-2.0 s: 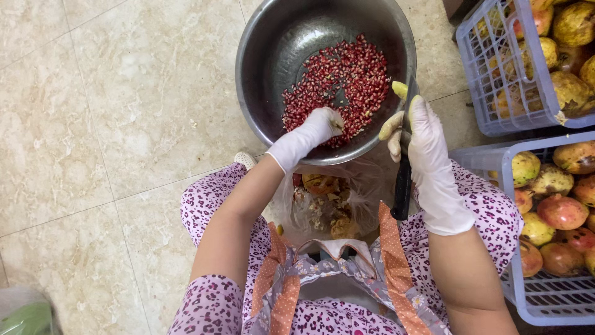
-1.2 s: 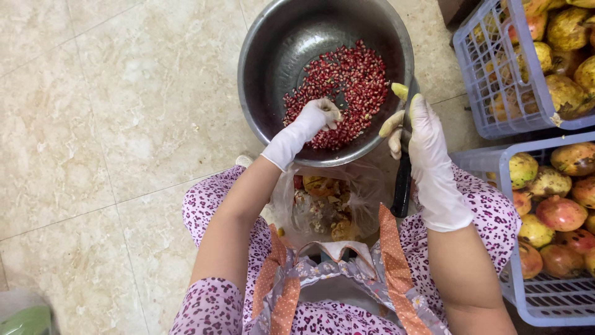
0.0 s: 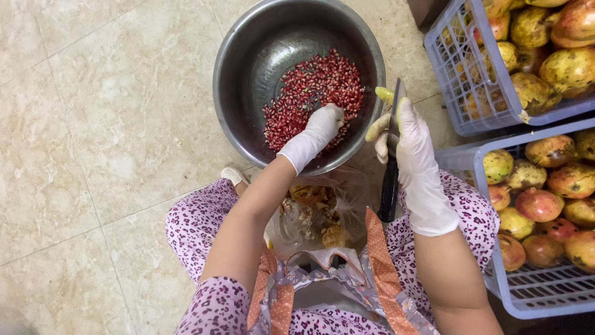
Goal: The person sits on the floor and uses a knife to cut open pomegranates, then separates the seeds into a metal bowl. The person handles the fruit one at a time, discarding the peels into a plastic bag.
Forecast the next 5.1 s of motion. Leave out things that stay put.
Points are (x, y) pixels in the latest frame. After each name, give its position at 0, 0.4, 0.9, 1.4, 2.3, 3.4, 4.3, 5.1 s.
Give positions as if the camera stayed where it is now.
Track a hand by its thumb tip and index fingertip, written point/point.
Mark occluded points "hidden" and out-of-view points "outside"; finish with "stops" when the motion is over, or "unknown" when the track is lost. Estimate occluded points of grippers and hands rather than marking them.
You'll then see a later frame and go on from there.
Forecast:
black-handled knife: (392, 156) (383, 172) (550, 164) (540, 181) (519, 213) (355, 183) hidden hidden
orange pomegranate with dark spots: (550, 150) (550, 150) (550, 150) (551, 133) (453, 137) (291, 129) (295, 129) (296, 137)
left hand: (339, 123)/(340, 121) (301, 122)/(308, 118) (312, 210)/(311, 199) (315, 209)/(320, 194) (379, 196)/(374, 115) (306, 152)/(280, 112) (308, 149)/(288, 112) (291, 138)/(296, 121)
right hand: (410, 98)/(378, 94) (390, 100)/(364, 94) outside/(571, 77) (512, 146)/(587, 127) (487, 144)/(469, 144) (311, 145)/(309, 127) (313, 142)/(316, 112) (323, 156)/(320, 126)

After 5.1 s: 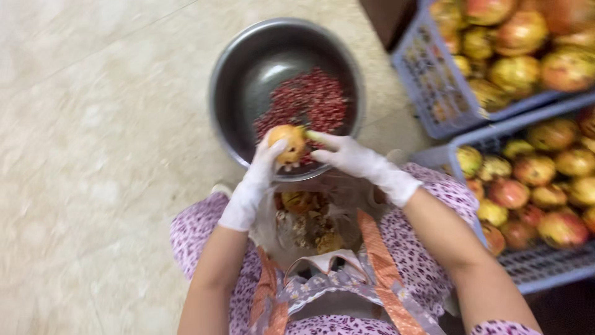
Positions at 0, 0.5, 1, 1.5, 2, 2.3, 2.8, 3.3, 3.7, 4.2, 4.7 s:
black-handled knife: hidden (331, 183) (338, 177) (351, 228) (336, 195) (341, 193) (349, 189) (346, 189) (343, 188) (339, 187) (344, 188)
orange pomegranate with dark spots: (287, 143) (291, 140) (288, 141) (261, 133) (281, 137) (280, 135) (280, 135) (282, 138) (291, 148) (288, 133) (288, 137)
left hand: (284, 142)/(287, 128) (287, 136)/(290, 125) (289, 146)/(281, 122) (259, 139)/(252, 118) (284, 133)/(277, 121) (269, 128)/(279, 123) (275, 127)/(272, 121) (275, 132)/(270, 124) (277, 133)/(302, 138) (280, 133)/(273, 121) (294, 135)/(284, 120)
right hand: (314, 157)/(309, 132) (312, 138)/(305, 126) (323, 126)/(307, 135) (299, 202)/(298, 216) (298, 158)/(296, 139) (302, 160)/(299, 132) (305, 161)/(301, 138) (304, 157)/(300, 133) (312, 159)/(301, 129) (304, 156)/(297, 137) (302, 155)/(300, 128)

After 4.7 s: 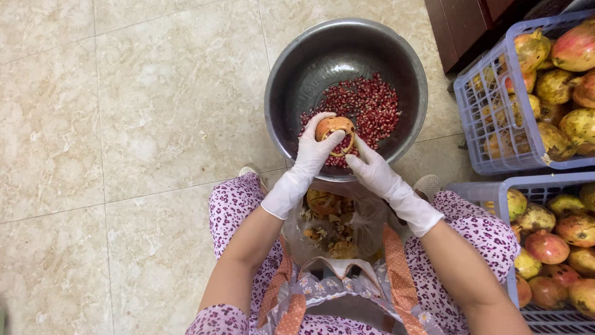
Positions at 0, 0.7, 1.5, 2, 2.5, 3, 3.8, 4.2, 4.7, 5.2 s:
black-handled knife: (380, 199) (386, 202) hidden hidden (377, 193) (372, 192) (365, 191) (368, 182) (368, 184) (380, 177)
orange pomegranate with dark spots: (335, 135) (328, 128) (330, 134) (331, 135) (333, 130) (331, 137) (342, 137) (348, 137) (341, 150) (338, 131)
left hand: (342, 135)/(335, 118) (318, 120)/(320, 115) (325, 125)/(331, 125) (319, 121)/(334, 124) (343, 134)/(330, 115) (330, 131)/(332, 122) (340, 132)/(337, 125) (350, 146)/(331, 122) (334, 127)/(340, 130) (331, 117)/(335, 122)
right hand: (346, 156)/(348, 130) (350, 160)/(349, 134) (345, 159)/(350, 128) (350, 153)/(354, 123) (355, 151)/(350, 132) (349, 162)/(352, 132) (353, 131)/(349, 133) (359, 119)/(345, 135) (344, 129)/(340, 126) (353, 127)/(362, 110)

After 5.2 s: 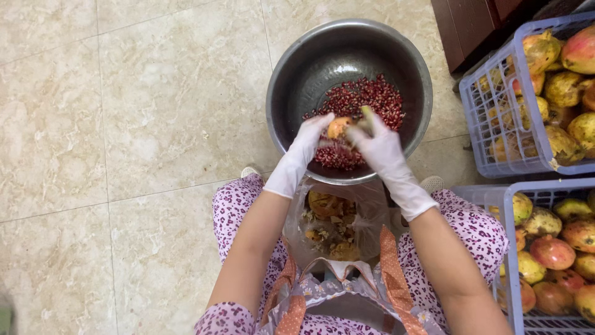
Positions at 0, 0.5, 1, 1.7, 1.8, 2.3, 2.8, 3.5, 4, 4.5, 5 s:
black-handled knife: (381, 177) (376, 139) (368, 138) (348, 154) (363, 133) (355, 147) (357, 151) (396, 122) (362, 144) (374, 125) (349, 150)
left hand: (332, 116)/(336, 121) (342, 131)/(331, 125) (334, 123)/(345, 120) (334, 123)/(346, 121) (334, 124)/(344, 121) (333, 127)/(344, 121) (341, 128)/(348, 119) (333, 123)/(345, 118) (338, 138)/(345, 126) (328, 128)/(341, 125) (328, 125)/(342, 119)
right hand: (354, 126)/(363, 109) (357, 174)/(360, 135) (362, 153)/(362, 148) (350, 167)/(347, 172) (357, 161)/(357, 155) (356, 164)/(356, 161) (359, 163)/(356, 161) (375, 150)/(372, 151) (367, 158)/(359, 163) (371, 158)/(365, 156) (353, 166)/(351, 175)

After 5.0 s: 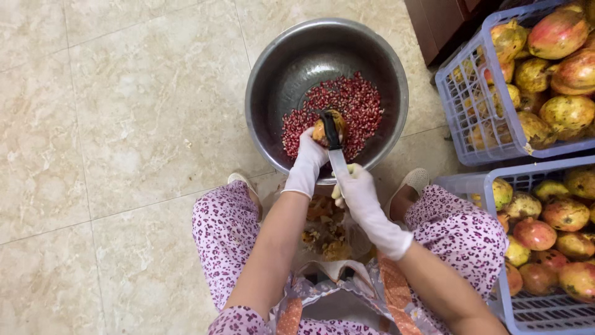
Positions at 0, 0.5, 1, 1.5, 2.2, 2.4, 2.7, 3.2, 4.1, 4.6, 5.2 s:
black-handled knife: (336, 152) (339, 148) (356, 136) (350, 131) (341, 144) (373, 127) (348, 139) (346, 140) (334, 146) (355, 127) (344, 141)
left hand: (315, 126)/(329, 119) (321, 126)/(332, 120) (317, 124)/(330, 117) (319, 124)/(330, 119) (316, 116)/(329, 111) (314, 119)/(326, 117) (328, 132)/(326, 117) (319, 126)/(328, 124) (319, 118)/(327, 114) (321, 129)/(326, 123) (318, 113)/(323, 115)
right hand: (340, 168)/(339, 177) (337, 176)/(338, 184) (347, 166)/(344, 170) (350, 162)/(345, 166) (349, 166)/(340, 173) (362, 161)/(352, 164) (354, 158)/(346, 165) (343, 171)/(337, 177) (340, 176)/(333, 183) (351, 168)/(343, 170) (348, 167)/(341, 169)

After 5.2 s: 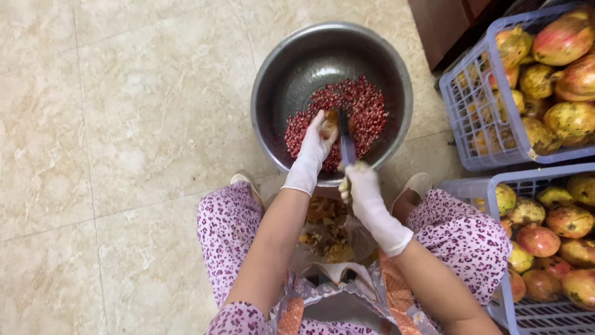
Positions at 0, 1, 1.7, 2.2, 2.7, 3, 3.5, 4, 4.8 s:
black-handled knife: (347, 142) (352, 141) (357, 132) (339, 149) (338, 152) (340, 151) (338, 150) (357, 134) (351, 144)
orange pomegranate with dark spots: (335, 124) (330, 128) (324, 127) (322, 130) (323, 125) (323, 125) (327, 121) (329, 118) (328, 130)
left hand: (321, 115)/(326, 117) (327, 134)/(330, 125) (317, 125)/(329, 121) (322, 122)/(332, 118) (320, 119)/(330, 113) (321, 118)/(332, 112) (322, 121)/(332, 117) (318, 118)/(326, 116) (308, 138)/(314, 116)
right hand: (351, 168)/(344, 169) (359, 159)/(348, 164) (354, 170)/(346, 173) (349, 176)/(342, 185) (348, 180)/(341, 187) (350, 177)/(341, 183) (345, 180)/(338, 185) (354, 172)/(344, 176) (360, 159)/(350, 167)

